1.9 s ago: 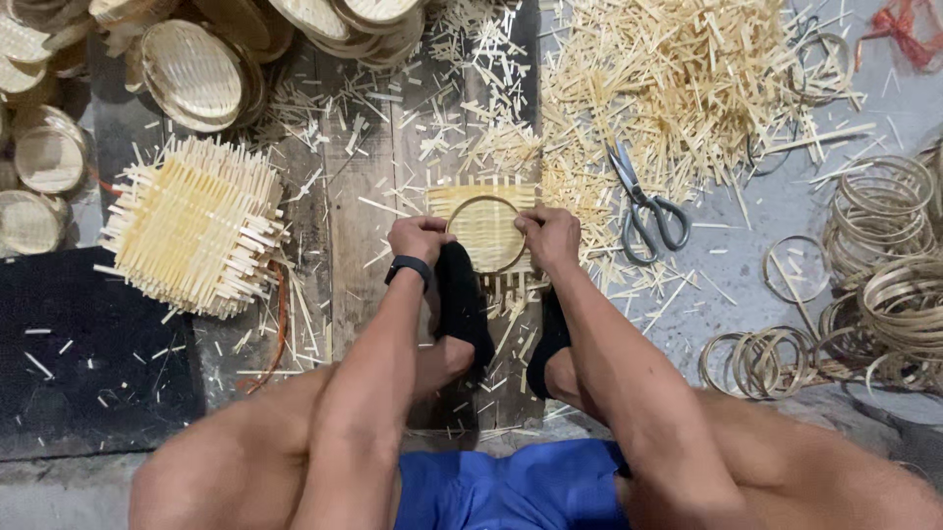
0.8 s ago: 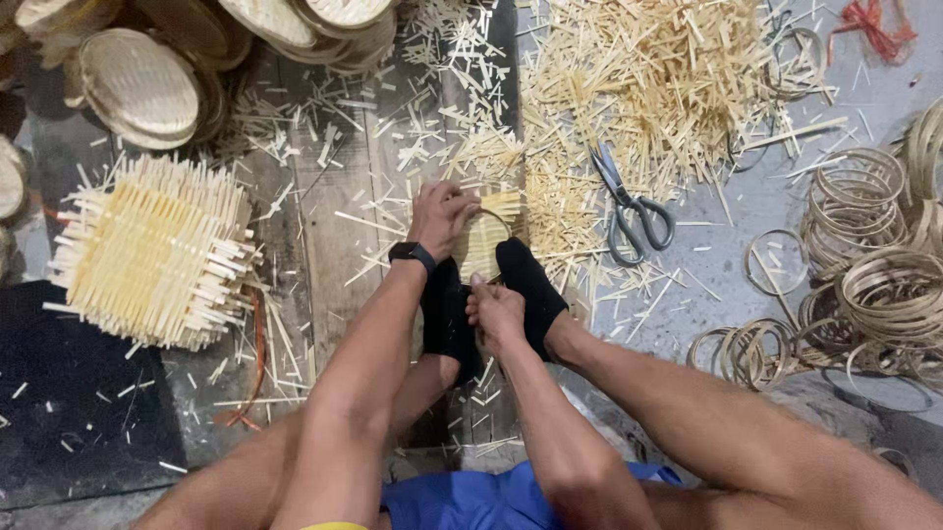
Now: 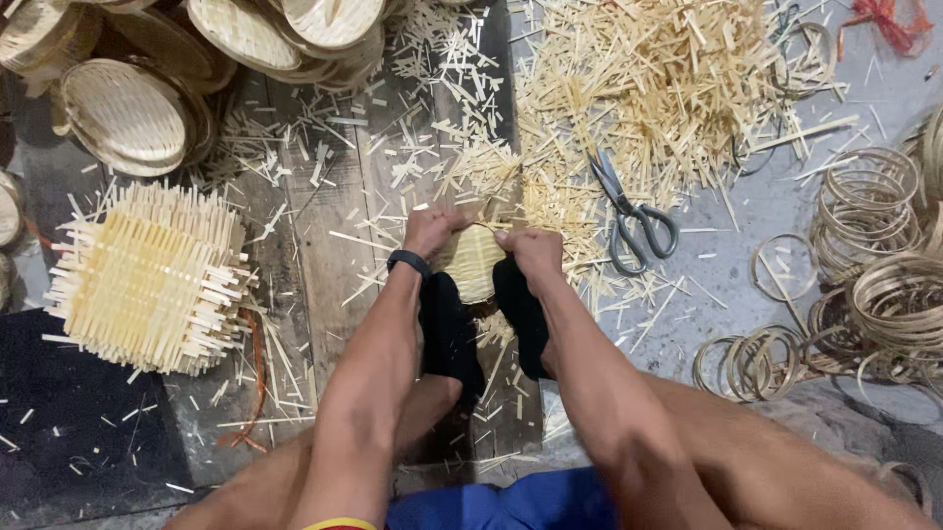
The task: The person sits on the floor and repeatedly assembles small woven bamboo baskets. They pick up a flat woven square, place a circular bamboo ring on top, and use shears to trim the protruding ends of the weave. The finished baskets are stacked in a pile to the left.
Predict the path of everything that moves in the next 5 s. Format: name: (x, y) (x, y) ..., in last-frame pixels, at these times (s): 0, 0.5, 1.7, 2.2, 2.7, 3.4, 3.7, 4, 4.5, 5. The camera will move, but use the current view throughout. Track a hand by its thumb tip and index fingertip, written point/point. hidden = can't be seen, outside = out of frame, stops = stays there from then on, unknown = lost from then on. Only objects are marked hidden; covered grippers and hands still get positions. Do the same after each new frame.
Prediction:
metal shears: (626, 213) (626, 213) (555, 264) (556, 241) (541, 232) (549, 235) (553, 234) (532, 230) (537, 231) (544, 235)
woven bamboo square: (473, 259) (474, 221) (479, 227) (477, 230) (480, 236) (470, 242) (473, 238) (479, 237) (474, 250) (473, 250)
bamboo ring: (473, 261) (475, 222) (479, 230) (479, 234) (482, 238) (476, 244) (478, 242) (484, 242) (476, 250) (474, 249)
round wooden mold with block handle: hidden (480, 226) (480, 231) (481, 234) (486, 240) (481, 243) (482, 242) (487, 242) (482, 252) (477, 251)
left hand: (466, 220)/(453, 233) (471, 231)/(464, 218) (491, 243)/(462, 222) (492, 248)/(469, 220) (486, 260)/(486, 221) (486, 262)/(478, 224) (476, 264)/(487, 235) (497, 262)/(498, 237) (476, 270)/(477, 231) (488, 268)/(488, 233)
right hand: (498, 238)/(503, 244) (697, 181)/(712, 180) (550, 286)/(576, 271) (566, 259)/(588, 242) (559, 249)/(579, 230) (557, 252)/(582, 229) (562, 244)/(585, 230) (557, 248)/(577, 224) (551, 246)/(571, 226) (557, 246)/(575, 236)

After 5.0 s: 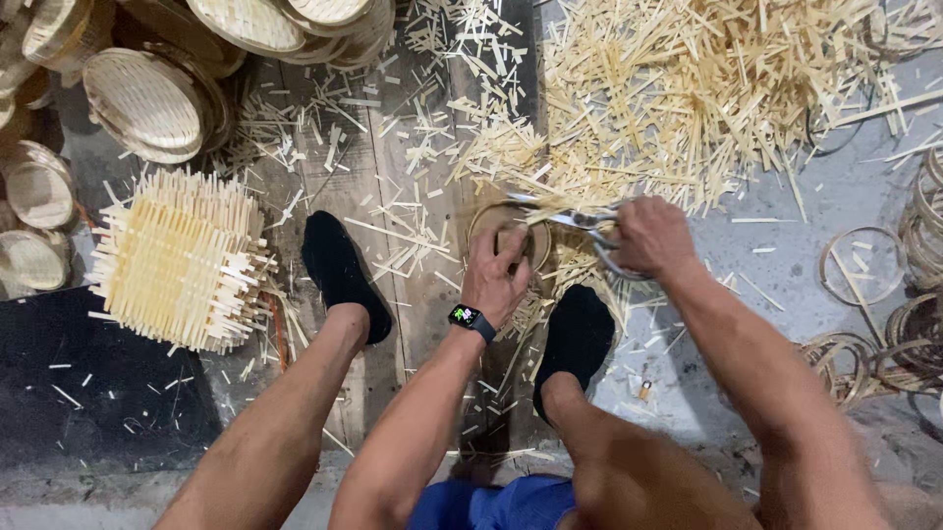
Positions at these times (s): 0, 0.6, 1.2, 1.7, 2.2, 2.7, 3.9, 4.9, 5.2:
metal shears: (592, 224) (608, 227) (646, 201) (674, 204) stops
woven bamboo square: (508, 240) (508, 246) (510, 253) (518, 257) (520, 250) (512, 259) (516, 258) hidden hidden
bamboo ring: (508, 240) (508, 248) (510, 253) (518, 257) (520, 250) (512, 259) (516, 258) hidden hidden
round wooden mold with block handle: (511, 243) (511, 249) (510, 254) (519, 256) (516, 247) (517, 259) (533, 259) (509, 255) (503, 253)
left hand: (524, 261)/(524, 224) (503, 274)/(517, 231) (511, 264)/(510, 226) (487, 241)/(481, 236) (479, 247)/(484, 246) (491, 262)/(486, 254) (506, 246)/(508, 250) (177, 310)/(170, 318) (169, 300)/(157, 307)
right hand: (608, 234)/(631, 223) (610, 244)/(645, 227) (645, 235)/(677, 230) (548, 238)/(552, 242) (553, 262)/(552, 269) (544, 269)/(555, 260) (563, 240)/(534, 244) (536, 259)/(531, 270) (532, 258)/(529, 267)

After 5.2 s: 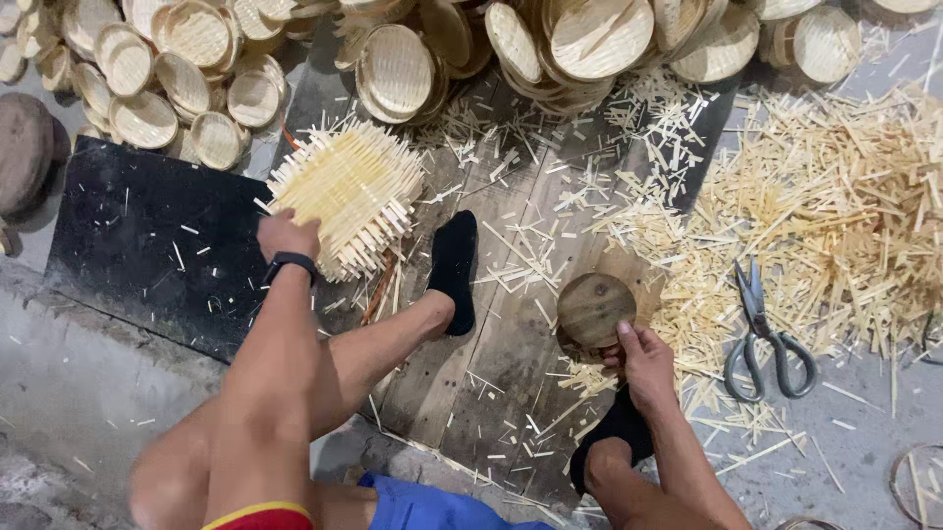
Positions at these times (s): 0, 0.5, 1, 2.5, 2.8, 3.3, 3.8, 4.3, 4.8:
woven bamboo square: (340, 193) (367, 144) (604, 310) (606, 311) (609, 308) (586, 306) (621, 340) stops
bamboo ring: hidden hidden hidden hidden hidden hidden hidden (781, 516) (688, 460)
left hand: (313, 219)/(300, 221) (330, 169)/(324, 175) (541, 286)/(537, 282) (563, 304)/(553, 295) (560, 303)/(548, 294) (532, 286)/(515, 266) (673, 342)/(678, 313) (784, 316)/(739, 395) (669, 283)/(654, 353)
right hand: (624, 326)/(614, 333) (627, 328)/(619, 331) (665, 331)/(656, 324) (645, 326)/(656, 326) (632, 328)/(651, 322) (806, 399)/(821, 402) (868, 459)/(874, 446) (764, 432)/(789, 418) (665, 372)/(689, 353)

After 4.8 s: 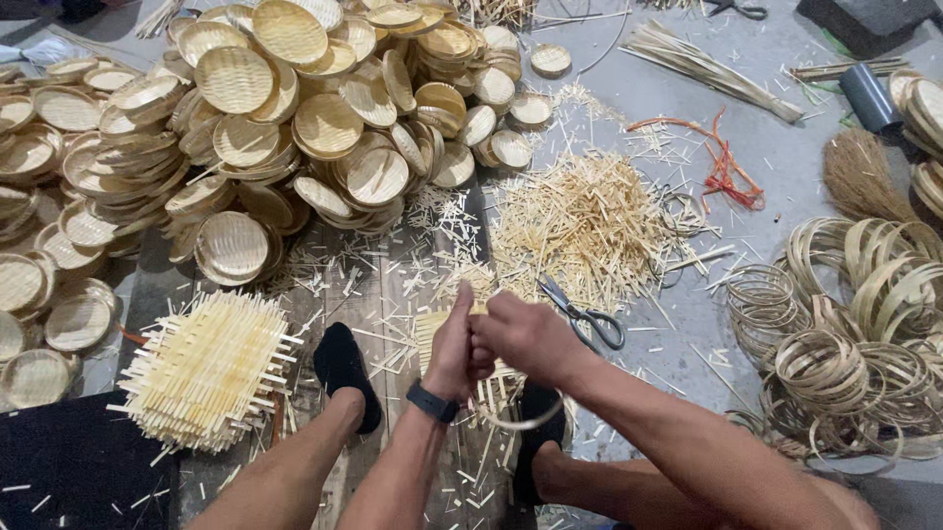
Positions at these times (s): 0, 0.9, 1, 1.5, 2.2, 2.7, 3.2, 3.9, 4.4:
woven bamboo square: (442, 342) (442, 342) (442, 342) (442, 342) (442, 342) (442, 342) (442, 342) (457, 326) (473, 320)
bamboo ring: (519, 380) (466, 329) (468, 328) (462, 351) (464, 355) (462, 356) (460, 358) (465, 360) (463, 343)
left hand: (457, 285)/(472, 330) (437, 296)/(429, 315) (430, 294)/(427, 313) (428, 344)/(424, 339) (433, 357)/(427, 350) (432, 358)/(425, 351) (430, 357)/(425, 351) (457, 327)/(454, 333) (468, 349)/(460, 306)
right hand: (479, 333)/(487, 317) (491, 283)/(509, 312) (490, 286)/(501, 314) (490, 338)/(494, 332) (492, 343)/(496, 338) (488, 345)/(494, 340) (492, 342)/(495, 339) (482, 335)/(488, 343) (488, 333)/(488, 331)

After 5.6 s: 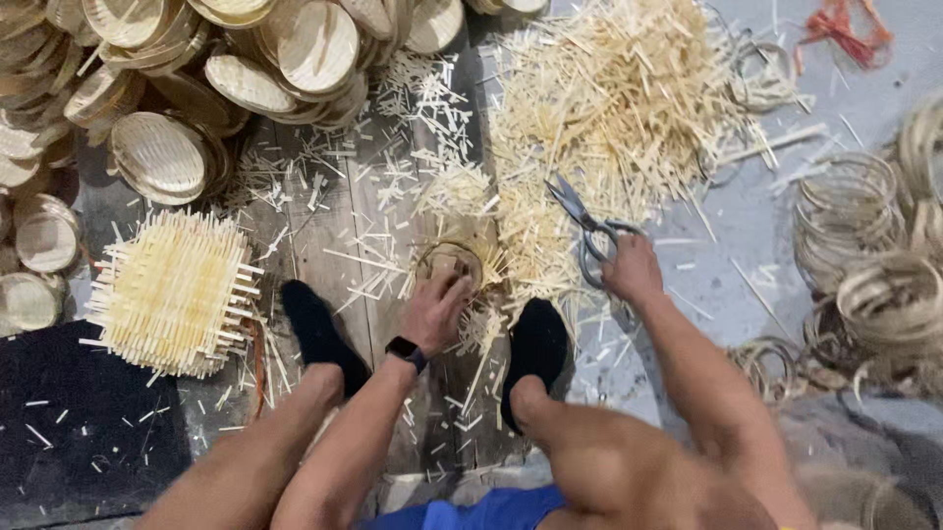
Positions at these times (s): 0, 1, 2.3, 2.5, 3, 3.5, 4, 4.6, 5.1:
metal shears: (592, 228) (599, 245) (521, 256) (515, 250) (527, 255) (529, 255) (531, 258) (525, 262) (532, 259)
round wooden mold with block handle: (449, 269) (449, 247) (460, 267) (463, 266) (460, 270) (457, 270) (461, 276) (461, 279) (461, 289)
woven bamboo square: (454, 266) (452, 250) (463, 272) (464, 269) (455, 270) (451, 267) (460, 273) (460, 278) (459, 285)
bamboo ring: (449, 269) (448, 246) (459, 266) (462, 264) (459, 268) (456, 268) (460, 274) (459, 276) (458, 283)
left hand: (464, 301)/(467, 276) (454, 271)/(453, 236) (479, 277)/(468, 257) (473, 281)/(472, 259) (459, 288)/(463, 250) (455, 288)/(450, 250) (464, 292)/(467, 256) (449, 298)/(461, 262) (452, 297)/(473, 274)
right hand: (605, 268)/(619, 248) (584, 262)/(612, 270) (540, 266)/(558, 247) (544, 265)/(560, 247) (541, 270)/(565, 255) (547, 263)/(568, 254) (548, 267)/(564, 250) (535, 273)/(563, 260) (562, 266)/(572, 252)

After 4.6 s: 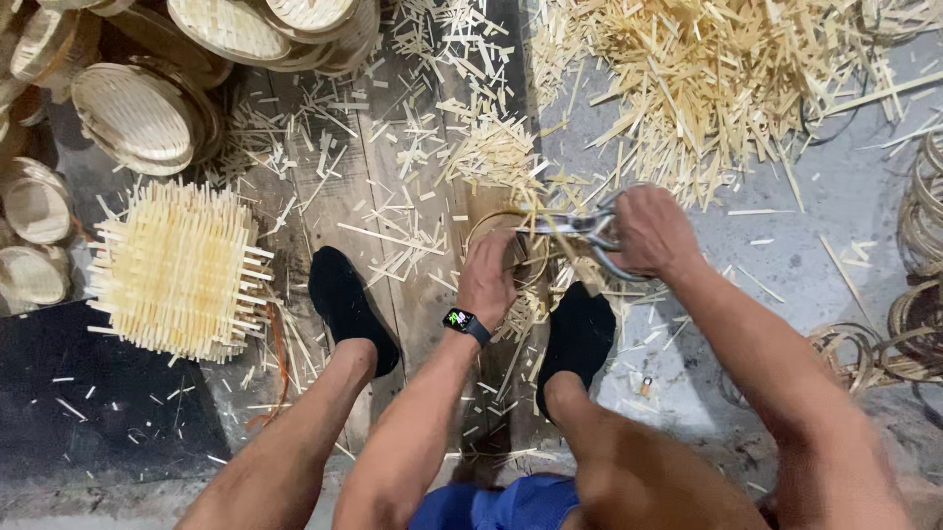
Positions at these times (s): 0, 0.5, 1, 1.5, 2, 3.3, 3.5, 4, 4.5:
metal shears: (586, 228) (594, 222) (587, 221) (672, 181) stops
round wooden mold with block handle: (510, 249) (511, 261) (512, 260) (519, 260) (517, 260) (512, 245) (517, 259) (553, 257) (586, 256)
woven bamboo square: (508, 247) (508, 256) (510, 257) (518, 260) (514, 259) (511, 245) (515, 258) (504, 246) outside
bamboo ring: (508, 247) (508, 256) (510, 257) (518, 260) (514, 259) (511, 245) (515, 258) (504, 246) outside
left hand: (497, 272)/(511, 232) (500, 271)/(526, 247) (509, 281)/(531, 261) (525, 278)/(512, 242) (505, 264)/(486, 235) (495, 272)/(495, 269) (490, 275)/(490, 276) (477, 222)/(484, 231) outside
right hand: (598, 240)/(632, 223) (629, 228)/(643, 212) (614, 224)/(639, 215) (579, 239)/(588, 226) (548, 239)/(549, 234) (543, 263)/(545, 265) (550, 261)/(554, 259) (575, 248)/(564, 252) (612, 241)/(594, 251)

